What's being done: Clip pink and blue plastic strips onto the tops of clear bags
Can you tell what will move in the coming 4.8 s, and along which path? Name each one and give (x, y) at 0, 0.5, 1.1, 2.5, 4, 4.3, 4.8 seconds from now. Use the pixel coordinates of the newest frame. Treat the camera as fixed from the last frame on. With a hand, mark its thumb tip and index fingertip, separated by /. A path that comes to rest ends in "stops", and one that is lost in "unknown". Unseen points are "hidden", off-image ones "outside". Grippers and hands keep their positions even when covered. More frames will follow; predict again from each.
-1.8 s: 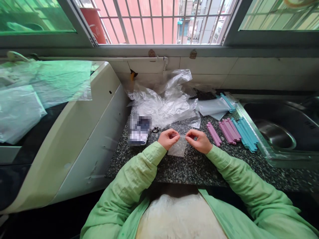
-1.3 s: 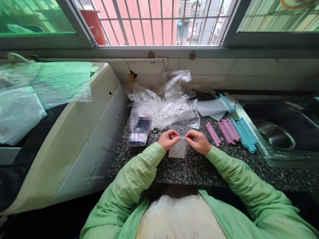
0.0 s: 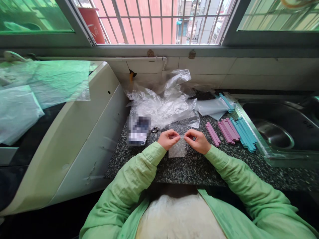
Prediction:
small clear plastic bag: (176, 147) (177, 143) (180, 148) (181, 143) (176, 139) (176, 139) (177, 142)
left hand: (184, 138)/(179, 138) (180, 134)/(176, 134) (181, 136)/(177, 137) (180, 135)/(175, 136) (172, 128)/(169, 130) (172, 128)/(169, 130) (175, 131)/(171, 132)

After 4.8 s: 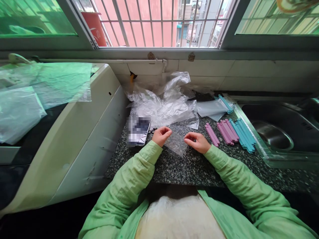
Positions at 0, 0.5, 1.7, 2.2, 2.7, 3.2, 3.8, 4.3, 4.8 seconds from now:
pink plastic clip strip: (213, 133) (213, 133) (213, 133) (213, 133) (213, 133) (213, 133) (213, 133) (214, 131) (179, 133)
left hand: (174, 131)/(170, 133) (178, 134)/(174, 135) (179, 135)/(174, 137) (178, 135)/(174, 137) (181, 138)/(177, 139) (178, 134)/(174, 136) (176, 134)/(173, 136) (176, 135)/(175, 137) (178, 134)/(177, 136)
right hand: (184, 140)/(184, 141) (183, 141)/(184, 143) (184, 138)/(185, 141) (183, 140)/(184, 142) (186, 136)/(187, 139) (208, 129)/(207, 130) (214, 133)/(216, 134) (216, 132)/(219, 133) (184, 137)/(185, 136)

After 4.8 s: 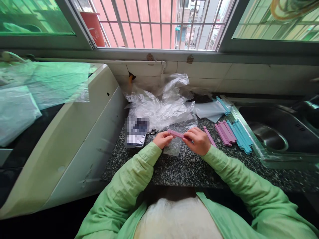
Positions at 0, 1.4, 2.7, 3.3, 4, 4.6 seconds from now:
left hand: (176, 135)/(175, 137) (173, 129)/(172, 142) stops
right hand: (183, 138)/(184, 137) (180, 142)/(184, 143) (181, 143)/(184, 145) (181, 142)/(183, 143) (182, 142)/(184, 141) (183, 141)/(185, 140)

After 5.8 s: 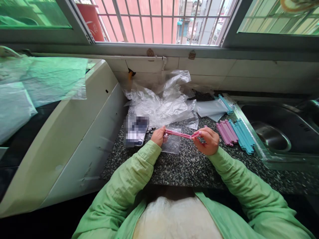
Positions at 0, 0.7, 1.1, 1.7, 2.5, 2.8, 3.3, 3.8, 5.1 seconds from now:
pink plastic clip strip: (185, 135) (189, 135) (190, 135) (190, 134) (191, 135) (190, 135) (192, 133) (191, 135) (188, 136)
left hand: (165, 123)/(168, 132) (163, 121)/(165, 131) (162, 121)/(164, 131) (163, 121)/(166, 132) (166, 122)/(168, 133) (169, 125)/(170, 132) (176, 134)/(175, 136) (176, 136)/(177, 137) (173, 130)/(169, 134)
right hand: (193, 136)/(195, 137) (197, 137)/(198, 136) (200, 136)/(200, 135) (200, 134)/(199, 133) (189, 137)/(189, 136) (189, 136)/(190, 136) (191, 133)/(191, 132) (190, 136)/(190, 135) (189, 139)/(188, 136)

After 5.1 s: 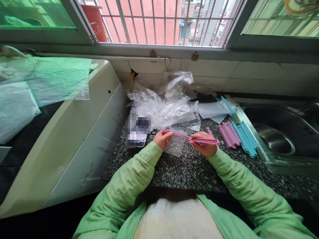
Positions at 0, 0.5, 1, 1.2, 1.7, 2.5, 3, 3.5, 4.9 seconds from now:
pink plastic clip strip: (190, 138) (190, 137) (184, 136) (182, 135) (181, 135) (178, 135) stops
left hand: (175, 132)/(171, 135) (176, 132)/(171, 135) (176, 132)/(172, 135) (176, 132)/(172, 135) (178, 134)/(173, 136) (177, 134)/(173, 137) (178, 138)/(176, 136) stops

